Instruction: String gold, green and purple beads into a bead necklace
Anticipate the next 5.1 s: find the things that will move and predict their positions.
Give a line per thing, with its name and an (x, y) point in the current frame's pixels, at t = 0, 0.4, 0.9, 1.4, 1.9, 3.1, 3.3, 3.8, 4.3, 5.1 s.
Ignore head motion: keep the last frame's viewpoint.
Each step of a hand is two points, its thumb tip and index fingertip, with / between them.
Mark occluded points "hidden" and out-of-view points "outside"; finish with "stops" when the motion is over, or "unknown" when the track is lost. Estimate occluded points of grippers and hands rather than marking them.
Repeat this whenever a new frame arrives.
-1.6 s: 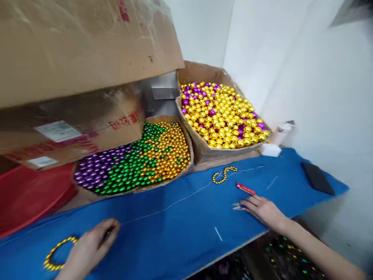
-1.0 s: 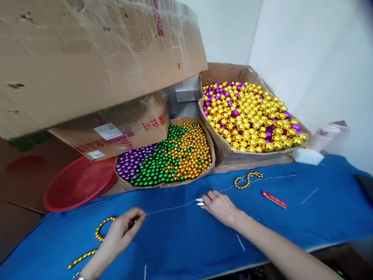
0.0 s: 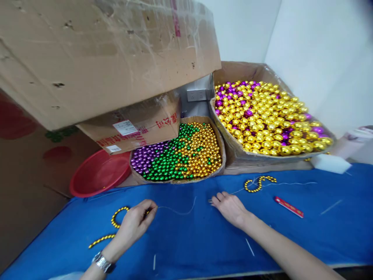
pink thread snips: (213, 201) (229, 199) (239, 246) outside outside (342, 238) stops
short gold bead strand: (260, 184) (260, 184) (261, 185) (268, 187) (272, 190) (276, 187) (274, 190) stops
long gold bead strand: (115, 226) (116, 234) (178, 204) stops
long beading needle: (331, 207) (331, 207) (331, 207) (331, 207) (331, 207) (341, 196) (328, 201) (285, 221) (283, 219) (282, 221)
left hand: (156, 208)/(157, 213) (167, 219)/(170, 219) (227, 206)/(234, 207) (314, 260)/(311, 268) (323, 266)/(319, 272) (290, 205)/(289, 211) (286, 206)/(286, 213) (283, 212)/(283, 216) (282, 212)/(283, 217) (284, 212)/(285, 214)
right hand: (214, 205)/(216, 202) (227, 202)/(228, 200) (240, 247)/(239, 244) outside outside (327, 208)/(325, 202) (322, 203)/(323, 200) (306, 230)/(295, 226) (306, 230)/(295, 226) (302, 229)/(291, 228)

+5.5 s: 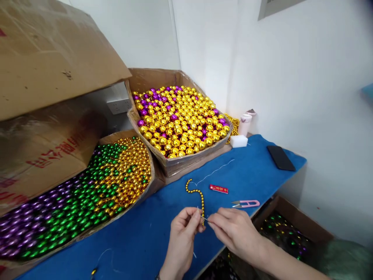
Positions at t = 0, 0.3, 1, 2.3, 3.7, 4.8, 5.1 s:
short gold bead strand: (200, 192) (197, 202) (149, 157) (208, 175) (217, 171) stops
long beading needle: (208, 220) (208, 186) (177, 22) (167, 125) (173, 86) (123, 193) (126, 191)
left hand: (201, 212)/(203, 216) (195, 178)/(196, 184) (138, 66)/(131, 69) (149, 134)/(149, 142) (177, 209)/(178, 210) (103, 192)/(108, 187) (110, 190)/(115, 186)
right hand: (212, 224)/(208, 228) (210, 192)/(205, 181) (140, 42)/(138, 54) (218, 166)/(219, 164) (178, 106)/(181, 114) (155, 201)/(148, 204) (156, 196)/(152, 200)

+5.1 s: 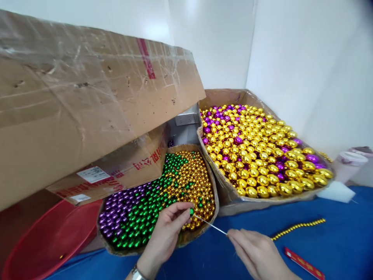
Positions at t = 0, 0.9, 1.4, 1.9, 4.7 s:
long beading needle: (212, 226) hidden hidden (240, 208) (210, 224)
small green bead: (191, 212) hidden hidden (256, 222) (232, 243)
large gold bead: hidden hidden (239, 173) (221, 192) (218, 232)
left hand: (191, 212)/(193, 207) (300, 188)/(303, 180) (234, 170)/(231, 166) (222, 196)/(220, 183) (191, 204)/(194, 203)

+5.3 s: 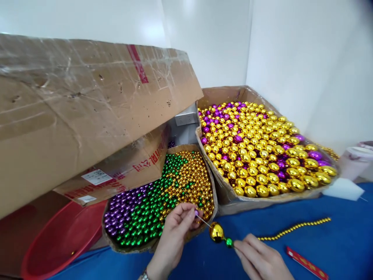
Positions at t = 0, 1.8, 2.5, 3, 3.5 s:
long beading needle: (209, 226) (203, 259) (188, 271) outside outside
small green bead: (229, 243) hidden (238, 273) outside hidden
small purple bead: (196, 213) outside hidden hidden hidden
right hand: (242, 252)/(232, 250) outside/(212, 278) outside outside outside

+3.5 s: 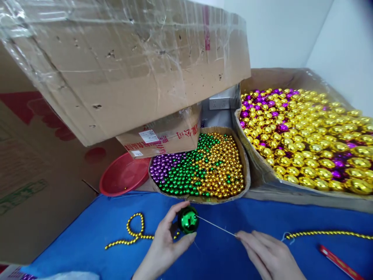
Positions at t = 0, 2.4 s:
long beading needle: (217, 226) (221, 209)
large green bead: (188, 220) (233, 221)
left hand: (193, 232)/(188, 204) (203, 177)/(206, 176)
right hand: (251, 246)/(238, 237) (253, 239)/(247, 241)

